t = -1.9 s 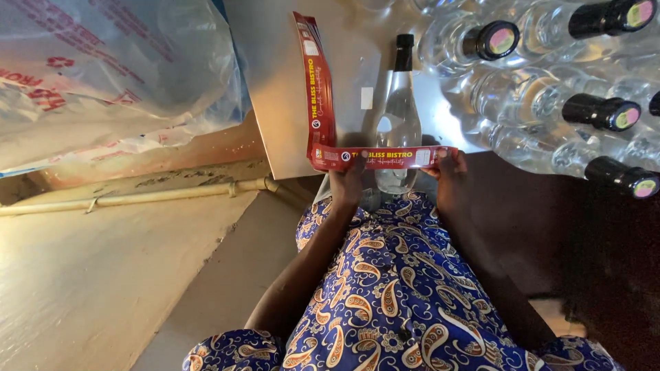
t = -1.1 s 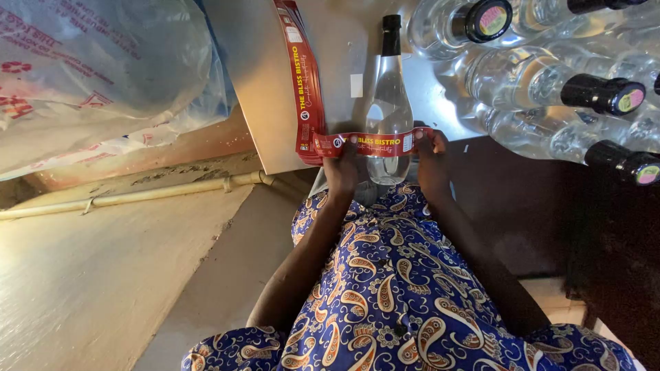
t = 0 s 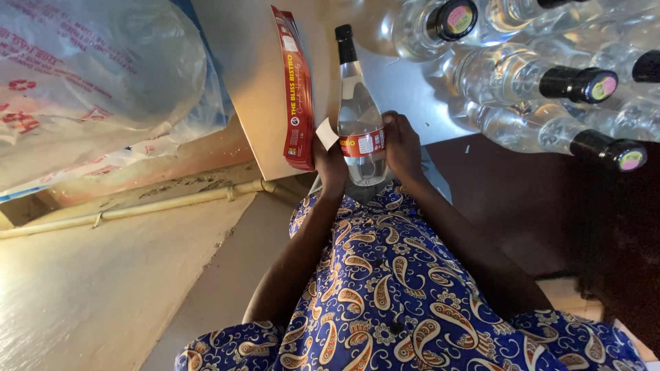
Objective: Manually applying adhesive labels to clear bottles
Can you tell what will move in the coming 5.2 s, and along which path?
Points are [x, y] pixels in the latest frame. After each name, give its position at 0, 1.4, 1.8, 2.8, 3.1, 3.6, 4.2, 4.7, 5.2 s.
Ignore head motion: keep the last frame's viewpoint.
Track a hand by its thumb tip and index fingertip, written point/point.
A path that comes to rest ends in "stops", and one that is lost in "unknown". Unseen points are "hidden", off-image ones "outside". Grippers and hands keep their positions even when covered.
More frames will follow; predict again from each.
clear bottle with black cap: [360, 118] [401, 240] [424, 275] [436, 271] [435, 272] [434, 279] [418, 286] [360, 201] outside
red Bliss Bistro label: [359, 144] [370, 246] [379, 270] [394, 268] [395, 270] [393, 270] [381, 272] [307, 76] outside
left hand: [336, 135]/[329, 128] [331, 214]/[352, 211] [389, 316]/[379, 300] [384, 266]/[377, 253] [387, 268]/[383, 255] [412, 261]/[383, 234] [356, 279]/[380, 217] [382, 175]/[377, 125] outside
right hand: [391, 115]/[382, 121] [503, 183]/[474, 128] [562, 215]/[529, 205] [567, 242]/[547, 233] [570, 246]/[550, 239] [578, 275]/[561, 262] [591, 292]/[571, 277] [347, 270]/[386, 173] [403, 215]/[402, 183]

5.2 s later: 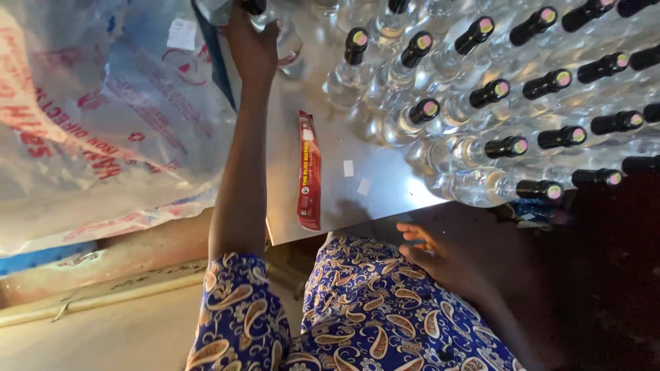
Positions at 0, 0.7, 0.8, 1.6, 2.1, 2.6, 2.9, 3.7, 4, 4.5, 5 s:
clear bottle with black cap: [276, 36] [263, 1] [262, 22] stops
red Bliss Bistro label: [288, 54] [265, 11] [265, 21] stops
red Bliss Bistro label: hidden hidden [308, 173] [310, 177] [311, 176] [390, 208] [369, 200] [364, 253] [381, 287] [365, 251] [354, 235]
small white backing paper piece: hidden hidden hidden hidden hidden hidden hidden hidden [435, 272] [508, 293] hidden
left hand: [282, 24]/[262, 11] [281, 46]/[277, 41] [287, 90]/[281, 87] [313, 148]/[309, 148] [301, 144]/[304, 145] [395, 217]/[398, 189] [407, 218]/[406, 204] [400, 248]/[402, 237] [398, 268]/[404, 253] [400, 253]/[400, 245] [327, 181]/[327, 175]
right hand: [405, 251]/[399, 230] [416, 217]/[408, 208] [409, 223]/[407, 212] [396, 241]/[396, 227] [392, 250]/[394, 234] [411, 197]/[417, 174] [407, 216]/[412, 186] [399, 265]/[409, 232] [433, 278]/[434, 246] [507, 295]/[482, 274] [391, 294]/[403, 290]

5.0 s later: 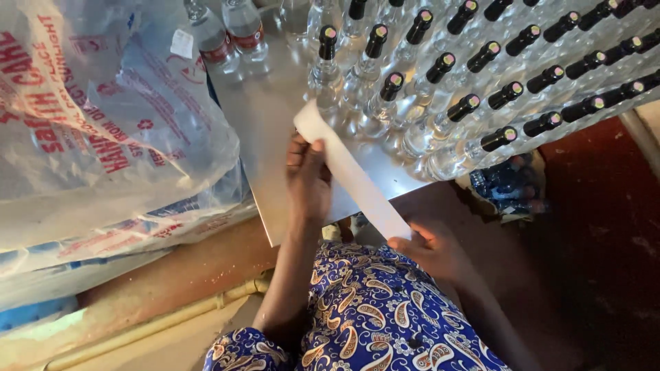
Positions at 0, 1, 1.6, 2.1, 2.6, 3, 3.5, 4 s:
clear bottle with black cap: [377, 111] [377, 111] [377, 111] [377, 111] [385, 111] [367, 160] [369, 165] [370, 168]
red Bliss Bistro label: [351, 177] [382, 185] [400, 200] [394, 173] [445, 195] [482, 191] [436, 176] [371, 183]
left hand: [320, 143]/[320, 142] [409, 201]/[404, 193] [410, 206]/[409, 199] [435, 200]/[442, 192] [400, 113]/[382, 92] [387, 137]/[364, 148] [379, 199]/[363, 170] [355, 192]/[359, 200]
right hand: [393, 246]/[404, 243] [471, 203]/[448, 205] [507, 210]/[484, 198] [460, 199]/[463, 180] [507, 194]/[498, 178] [507, 195]/[505, 185] [389, 159]/[388, 137] [402, 177]/[415, 155]

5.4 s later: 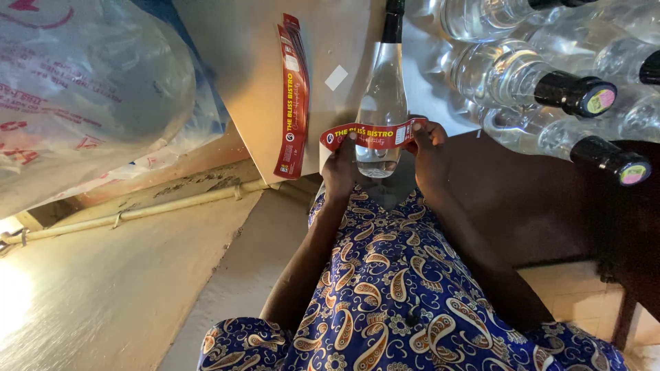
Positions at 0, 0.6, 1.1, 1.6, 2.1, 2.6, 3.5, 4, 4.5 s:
clear bottle with black cap: [383, 106] [380, 105] [370, 108] [364, 109] [364, 118] [375, 159] [433, 300] [435, 298] [438, 292]
red Bliss Bistro label: [371, 135] [368, 135] [349, 130] [344, 127] [353, 122] [379, 147] [395, 266] [400, 270] [406, 268]
left hand: [353, 136]/[355, 144] [356, 138]/[353, 135] [335, 134]/[331, 136] [332, 129]/[355, 127] [329, 128]/[352, 126] [348, 139]/[360, 126] [376, 259]/[396, 216] [399, 281]/[382, 266] [402, 267]/[402, 252]
right hand: [418, 124]/[415, 128] [406, 125]/[402, 130] [400, 120]/[387, 130] [378, 118]/[390, 129] [354, 62]/[376, 54] [408, 87]/[383, 85] [643, 211]/[607, 177] outside/[602, 262] [635, 286]/[603, 278]

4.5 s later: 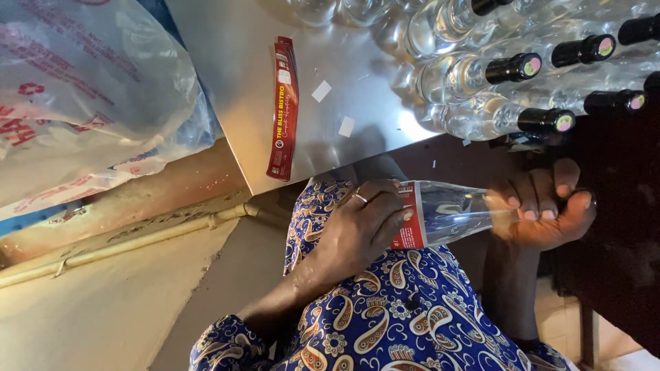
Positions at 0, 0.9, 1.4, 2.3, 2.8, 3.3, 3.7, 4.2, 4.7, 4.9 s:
clear bottle with black cap: [443, 213] [439, 221] [422, 222] outside outside outside stops
red Bliss Bistro label: [408, 216] [398, 227] [362, 240] hidden hidden hidden hidden outside stops
red Bliss Bistro label: hidden hidden [278, 112] [278, 112] [278, 112] [287, 100] [300, 120] [280, 111] [323, 114] [341, 131]
stack of red labels: [284, 109] [284, 109] [284, 109] [284, 109] [284, 109] [289, 108] [292, 107] [282, 123] [271, 119] [271, 119]
left hand: [405, 214]/[403, 205] [423, 194]/[405, 197] [343, 228]/[364, 184] outside outside [304, 110]/[286, 96] [298, 96]/[272, 82] [269, 69]/[239, 41] [341, 111]/[334, 86] [368, 129]/[358, 100]
right hand: [585, 195]/[563, 195] [563, 222]/[562, 215] [559, 217]/[558, 210] [405, 184]/[403, 154] [380, 149]/[379, 133] [297, 74]/[310, 68] [304, 59]/[307, 59] [312, 68]/[305, 60] [388, 99]/[385, 66] [378, 133]/[392, 82]

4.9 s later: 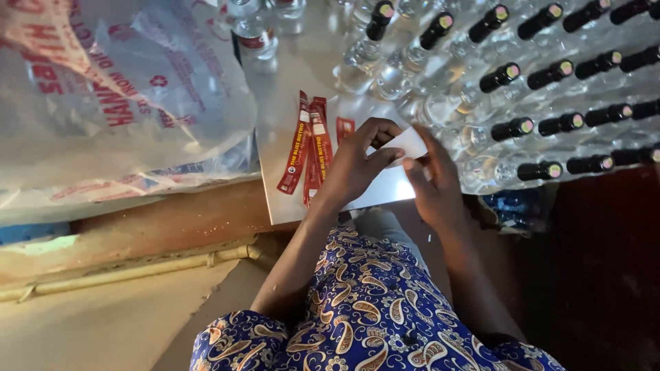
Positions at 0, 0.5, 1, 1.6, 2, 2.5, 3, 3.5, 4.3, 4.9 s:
red Bliss Bistro label: [392, 144] [404, 180] [415, 201] [389, 221] [387, 222] [395, 227] [398, 167] [409, 176] [462, 221] [518, 237]
small white backing paper piece: hidden hidden hidden hidden [419, 211] [454, 200] hidden hidden hidden hidden
left hand: [406, 154]/[400, 132] [412, 184]/[422, 162] [415, 190]/[414, 173] [413, 200]/[416, 189] [414, 202]/[415, 191] [419, 217]/[426, 196] [385, 144]/[379, 106] [327, 169]/[305, 140] [444, 216]/[447, 204] [513, 243]/[503, 215]
right hand: [414, 158]/[426, 123] [414, 185]/[420, 157] [435, 207]/[446, 169] [418, 214]/[420, 210] [425, 213]/[428, 208] [470, 195]/[480, 187] [433, 232]/[452, 178] [448, 200]/[453, 193] [468, 238]/[478, 210] [535, 254]/[522, 227]

